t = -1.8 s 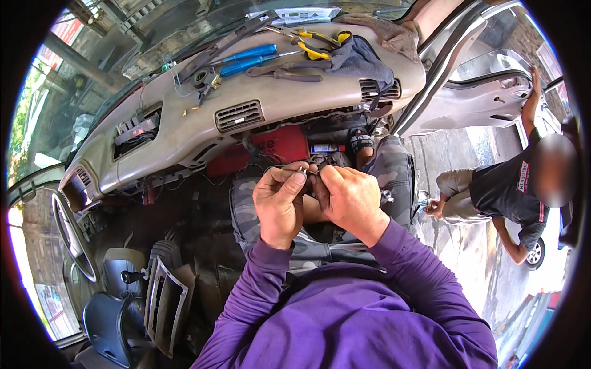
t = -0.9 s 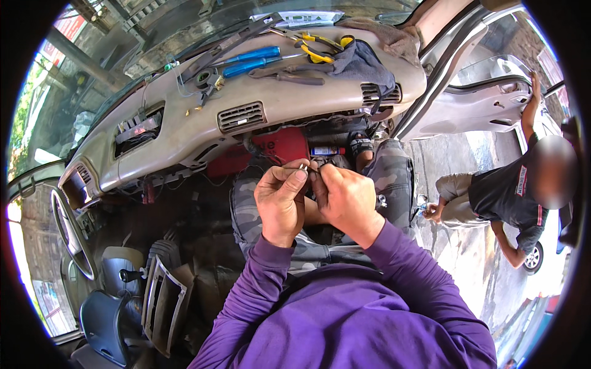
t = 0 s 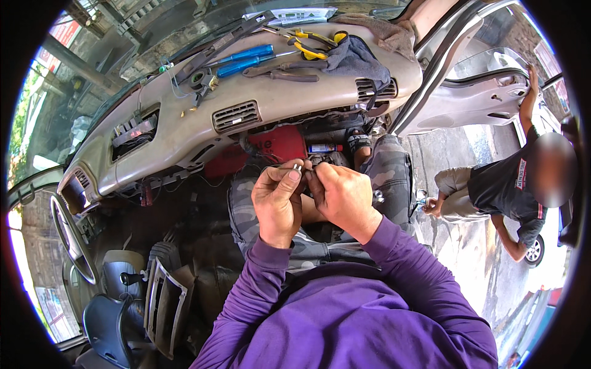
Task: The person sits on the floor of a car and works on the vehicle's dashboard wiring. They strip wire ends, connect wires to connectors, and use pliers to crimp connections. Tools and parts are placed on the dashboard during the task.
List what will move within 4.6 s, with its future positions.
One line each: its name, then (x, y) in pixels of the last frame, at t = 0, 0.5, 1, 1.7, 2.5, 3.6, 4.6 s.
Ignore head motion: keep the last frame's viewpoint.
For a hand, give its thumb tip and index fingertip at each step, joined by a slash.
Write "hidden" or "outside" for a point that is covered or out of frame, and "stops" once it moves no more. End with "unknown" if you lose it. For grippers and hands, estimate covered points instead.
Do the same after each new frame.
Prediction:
small bulb in green socket: (297, 167) (296, 165) (300, 168) (304, 180) (303, 178) (302, 177) (305, 171)
small metal cutter blade: (308, 170) (307, 167) (310, 170) (314, 181) (316, 175) (321, 172) (324, 167)
left hand: (293, 173)/(290, 175) (292, 171)/(289, 173) (296, 174)/(291, 176) (304, 182)/(298, 182) (305, 183)/(297, 183) (293, 176)/(295, 174) (298, 172)/(304, 169)
right hand: (311, 177)/(323, 183) (312, 176)/(325, 183) (312, 177)/(325, 183) (315, 188)/(330, 192) (319, 185)/(335, 191) (322, 180)/(338, 186) (328, 176)/(340, 179)

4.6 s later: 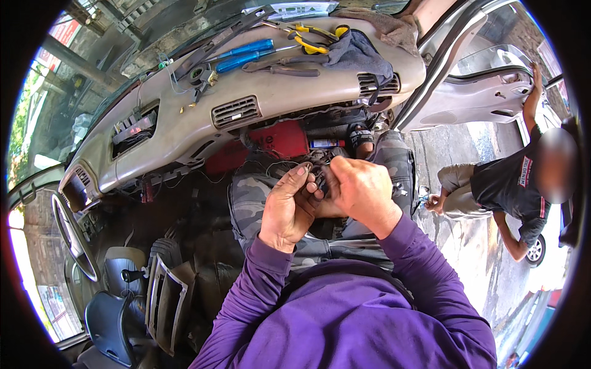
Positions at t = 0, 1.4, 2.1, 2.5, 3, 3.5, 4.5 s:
small metal cutter blade: (325, 163) (332, 157) (330, 157) (330, 147) (315, 172) (304, 174) (309, 169)
left hand: (298, 168)/(305, 165) (297, 171)/(295, 171) (301, 172)/(300, 168) (312, 172)/(312, 166) (302, 173)/(298, 175) (291, 175)/(286, 178) (294, 175)/(289, 177)
right hand: (329, 172)/(342, 176) (327, 173)/(343, 180) (319, 176)/(317, 167) (319, 166)/(321, 165) (321, 183)/(329, 181) (316, 188)/(321, 185) (315, 185)/(323, 182)

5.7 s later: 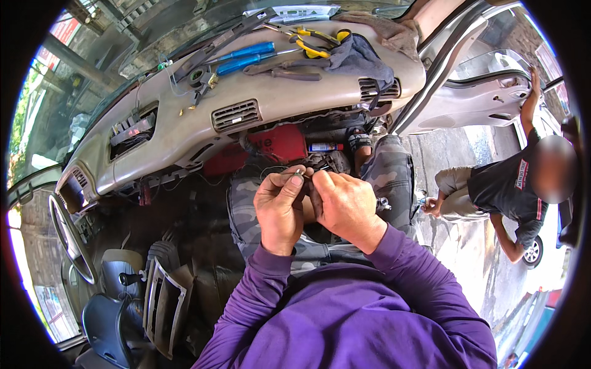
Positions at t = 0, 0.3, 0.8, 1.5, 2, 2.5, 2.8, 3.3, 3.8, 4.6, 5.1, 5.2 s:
small metal cutter blade: (308, 178) (307, 176) (311, 177) (311, 180) (313, 182) (314, 176) (307, 176) (309, 177) (312, 177) (307, 170) (306, 168) (309, 164)
right hand: (315, 190)/(323, 188) (315, 189)/(320, 185) (316, 192)/(325, 189) (317, 190)/(329, 189) (319, 192)/(331, 192) (319, 188)/(329, 187) (315, 186)/(323, 187) (317, 190)/(324, 186) (322, 191)/(326, 185) (311, 185)/(320, 184) (308, 181)/(318, 181) (312, 175)/(318, 172)

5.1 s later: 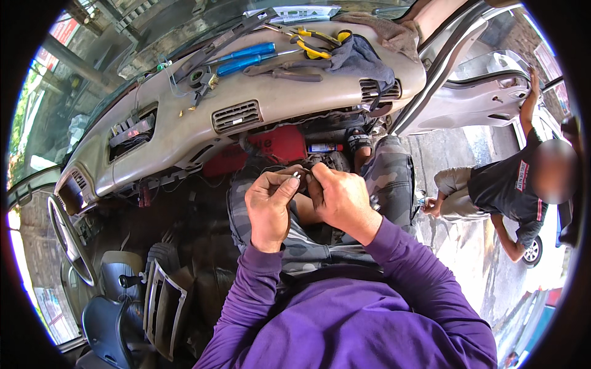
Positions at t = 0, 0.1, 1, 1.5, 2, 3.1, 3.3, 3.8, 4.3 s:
small bulb in green socket: (296, 174) (296, 173) (313, 201) (314, 217) (294, 156) (234, 83) stops
small metal cutter blade: (307, 170) (311, 165) (335, 175) (350, 188) (304, 139) hidden hidden hidden hidden
black test probe with orange tip and thin lead: hidden hidden hidden hidden hidden (296, 162) (275, 167) (139, 122) (141, 100)
left hand: (293, 178)/(292, 176) (293, 178)/(293, 175) (307, 204)/(310, 199) (311, 223)/(308, 217) (294, 163)/(295, 163) (298, 180)/(288, 164) (276, 184)/(264, 168) (138, 137)/(126, 128) (145, 109)/(133, 108)
right hand: (310, 182)/(320, 183) (314, 176)/(319, 173) (329, 189)/(334, 195) (322, 211)/(315, 210) (299, 153)/(300, 157) (291, 132)/(282, 147) (278, 148)/(271, 138) (289, 185)/(282, 167) (284, 185)/(278, 168)

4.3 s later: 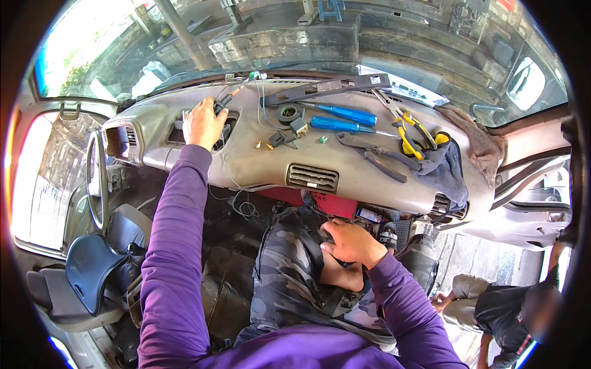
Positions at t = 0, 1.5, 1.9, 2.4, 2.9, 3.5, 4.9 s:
black test probe with orange tip and thin lead: (223, 101) hidden (230, 113) stops
short blue-gray wire: (261, 113) (266, 117) (224, 91) (310, 262) (326, 233) (319, 256) (333, 249)
dark gray-handled pliers: (372, 154) (372, 154) (372, 154) (372, 154) (372, 154) (381, 223) (351, 257)
left hand: (224, 112)/(212, 104) (254, 117)/(258, 112) (215, 102)/(219, 93) (301, 276)/(302, 270) (330, 248)/(335, 249) (313, 232)/(313, 236) (333, 245)/(331, 244)
right hand: (324, 247)/(325, 229) (334, 241)/(338, 231) (337, 241)/(341, 230) (327, 250)/(311, 256) (368, 215)/(377, 199) (371, 237)/(385, 229) (353, 277)/(362, 272)

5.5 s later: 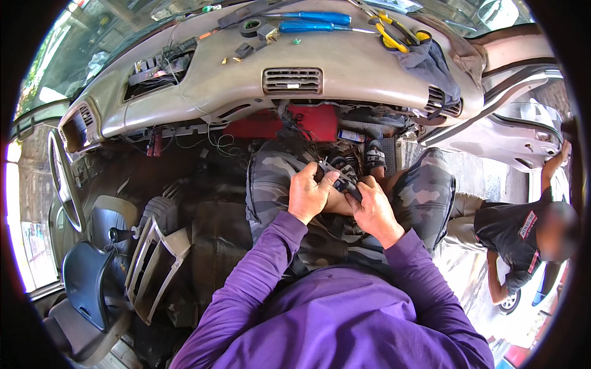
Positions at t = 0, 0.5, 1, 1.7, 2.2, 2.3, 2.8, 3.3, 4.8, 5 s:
short blue-gray wire: (323, 167) (323, 170) (324, 169) (322, 169) (325, 166) (325, 166) (326, 162) (318, 172) (320, 179) (319, 177)
dark gray-handled pliers: (344, 182) (344, 181) (344, 178) (343, 177) (345, 174) (344, 173) (345, 170) (344, 170) (355, 160) (352, 167)
left hand: (338, 173)/(323, 179) (342, 173)/(321, 182) (340, 170)/(323, 178) (339, 170)/(322, 177) (342, 166)/(321, 173) (343, 164)/(321, 172) (335, 162)/(325, 167) (313, 157)/(316, 158) (331, 159)/(313, 173) (323, 160)/(314, 172)
right hand: (350, 197)/(357, 193) (350, 198)/(358, 193) (348, 198)/(355, 191) (349, 197)/(354, 190) (347, 193)/(354, 184) (346, 193)/(353, 184) (345, 191)/(351, 185) (353, 193)/(357, 178) (352, 181)/(358, 178) (356, 185)/(361, 179)

